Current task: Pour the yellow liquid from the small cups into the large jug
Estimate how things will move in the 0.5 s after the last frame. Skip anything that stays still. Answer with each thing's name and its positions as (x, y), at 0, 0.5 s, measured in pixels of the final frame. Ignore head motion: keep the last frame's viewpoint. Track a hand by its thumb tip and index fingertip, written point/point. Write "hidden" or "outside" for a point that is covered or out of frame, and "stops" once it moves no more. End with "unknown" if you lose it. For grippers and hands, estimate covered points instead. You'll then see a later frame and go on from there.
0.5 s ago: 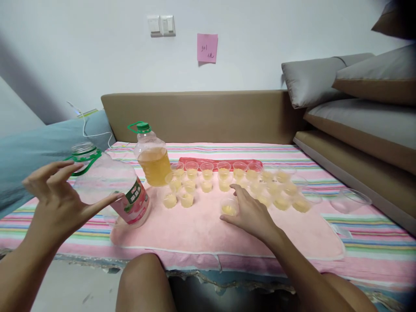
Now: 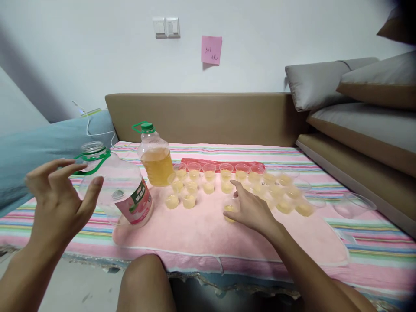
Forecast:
small plastic cup of yellow liquid: (230, 211) (229, 199)
right hand: (229, 213)/(231, 183) (226, 201)/(233, 175)

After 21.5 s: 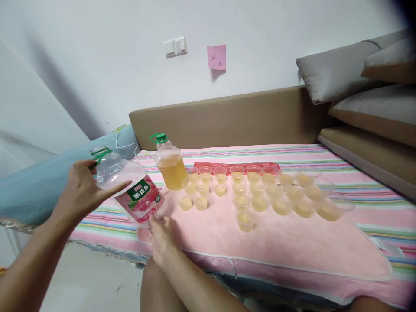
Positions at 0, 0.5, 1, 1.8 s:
large clear jug with pink label: (129, 186) (144, 184) (151, 180) (155, 177)
left hand: (130, 181)/(96, 160) (148, 181)/(125, 164) (158, 176)/(135, 159) (163, 179)/(144, 159)

